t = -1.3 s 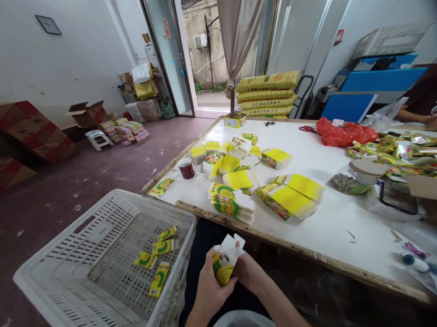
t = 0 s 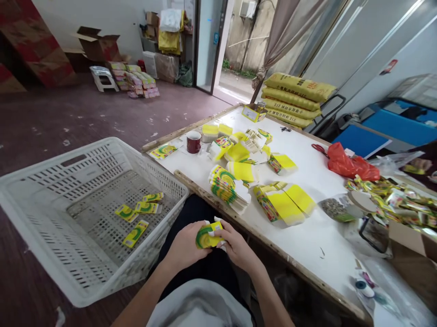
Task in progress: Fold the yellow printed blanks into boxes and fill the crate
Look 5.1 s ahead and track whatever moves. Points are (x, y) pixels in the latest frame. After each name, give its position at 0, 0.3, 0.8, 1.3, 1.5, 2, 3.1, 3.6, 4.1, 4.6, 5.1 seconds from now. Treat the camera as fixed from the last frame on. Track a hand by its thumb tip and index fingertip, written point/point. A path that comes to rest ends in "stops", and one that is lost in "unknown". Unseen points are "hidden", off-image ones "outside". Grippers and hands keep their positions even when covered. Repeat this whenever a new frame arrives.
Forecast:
yellow printed carton: (210, 235) (214, 235) (186, 208) (143, 217) stops
yellow printed carton: (227, 183) (227, 183) (227, 183) (226, 179) (227, 179) (183, 220) (200, 224) (211, 228) (210, 229) (210, 234) (207, 230)
left hand: (207, 247)/(209, 227) (211, 249)/(213, 225) (192, 220)/(177, 200) (184, 215)/(169, 201) (203, 224)/(192, 205) (174, 208)/(188, 212) (179, 213)/(181, 203) (211, 244)/(209, 216) (211, 241)/(208, 226) (211, 251)/(212, 226) (206, 242)/(205, 223)
right hand: (217, 242)/(208, 235) (222, 242)/(214, 237) (225, 211)/(230, 200) (231, 190)/(236, 181) (232, 192)/(240, 182) (192, 244)/(196, 225) (220, 228)/(211, 227) (225, 226)/(230, 211) unknown

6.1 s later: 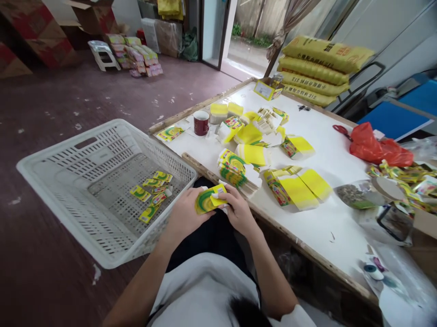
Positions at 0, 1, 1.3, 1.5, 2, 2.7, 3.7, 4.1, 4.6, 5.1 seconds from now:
yellow printed carton: (211, 199) (165, 186) hidden hidden hidden hidden hidden hidden hidden hidden
yellow printed carton: (237, 167) (236, 164) (239, 157) (228, 169) (202, 200) (219, 203) (222, 211) (218, 211) (216, 208) (219, 207)
left hand: (212, 209)/(207, 190) (176, 188)/(155, 174) (198, 200)/(188, 185) (185, 211)/(197, 184) (192, 197)/(200, 195) (227, 218)/(215, 195) (224, 224)/(219, 202) (220, 224)/(217, 200) (217, 216)/(215, 197) (219, 217)/(216, 196)
right hand: (222, 202)/(215, 195) (240, 171)/(246, 169) (241, 172)/(248, 168) (229, 189)/(236, 182) (209, 211)/(209, 203) (232, 213)/(226, 210) (231, 206)/(219, 197) (216, 218)/(217, 194) (226, 211)/(218, 204) (221, 217)/(228, 192)

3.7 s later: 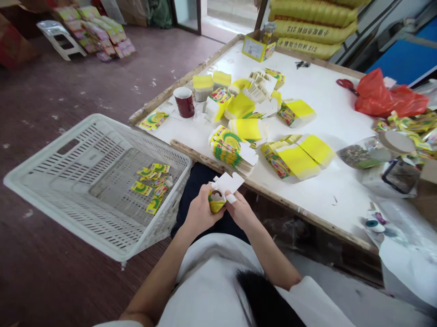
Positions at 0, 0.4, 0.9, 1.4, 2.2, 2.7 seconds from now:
yellow printed carton: (220, 195) (216, 196) (214, 192) (217, 192) (155, 185) (155, 185)
left hand: (223, 207)/(215, 187) (219, 207)/(213, 185) (215, 201)/(210, 183) (217, 202)/(210, 181) (188, 168)/(188, 167) (231, 178)/(234, 181)
right hand: (226, 190)/(214, 182) (213, 203)/(211, 179) (223, 195)/(214, 189) (219, 202)/(222, 176) (165, 237)/(160, 225) (153, 279)/(140, 264)

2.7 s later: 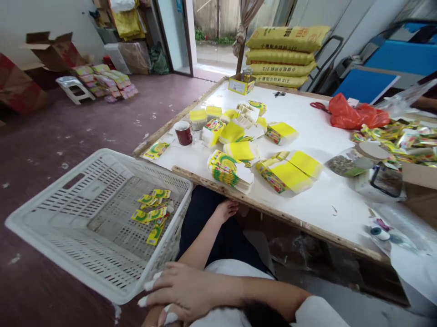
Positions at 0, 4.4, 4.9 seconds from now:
left hand: (232, 197)/(235, 200) (241, 205)/(239, 204) (241, 204)/(239, 205)

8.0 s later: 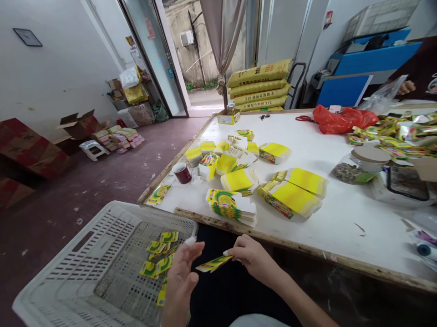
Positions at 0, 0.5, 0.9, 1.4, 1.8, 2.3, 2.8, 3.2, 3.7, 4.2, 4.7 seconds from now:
yellow printed carton: (214, 263) (230, 253) (232, 254) (230, 254) (225, 257) (228, 254) (170, 258) hidden hidden hidden hidden
yellow printed carton: (229, 202) (229, 202) (229, 202) (229, 202) (229, 202) (229, 202) (227, 199) (210, 220) (201, 259) (225, 251) (237, 261)
left hand: (197, 268)/(193, 241) (237, 268)/(222, 240) (237, 270)/(226, 247) (238, 271)/(226, 243) (232, 266)/(217, 242) (233, 263)/(221, 239) (210, 251)/(184, 238) (194, 262)/(197, 235) (176, 271)/(202, 253) (194, 260)/(191, 234) (240, 278)/(230, 245)
right hand: (236, 253)/(223, 256) (237, 239)/(230, 225) (236, 245)/(218, 246) (227, 260)/(219, 235) (232, 266)/(220, 251) (231, 267)/(225, 237) (235, 204)/(236, 200) (228, 238)/(226, 234) (212, 282)/(213, 260) (239, 248)/(229, 252) (230, 254)/(223, 235)

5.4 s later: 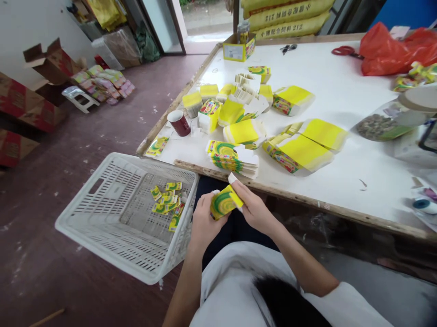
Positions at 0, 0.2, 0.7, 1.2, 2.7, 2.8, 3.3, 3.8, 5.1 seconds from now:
yellow printed carton: (225, 202) (220, 203) (218, 202) (173, 200) hidden hidden hidden hidden hidden
yellow printed carton: (231, 153) (231, 153) (231, 153) (224, 152) (208, 204) (213, 212) (226, 208) (218, 205) (163, 199)
left hand: (227, 211)/(219, 194) (225, 213)/(216, 194) (222, 209)/(210, 193) (189, 198)/(167, 193) (177, 205)/(177, 188) (212, 222)/(198, 190) (230, 216)/(221, 198) unknown
right hand: (234, 203)/(225, 180) (230, 209)/(218, 195) (224, 210)/(222, 184) (232, 159)/(236, 153) (229, 199)/(219, 201) (224, 207)/(216, 212) (221, 204)/(212, 190) (226, 208)/(210, 193) (232, 159)/(233, 154)

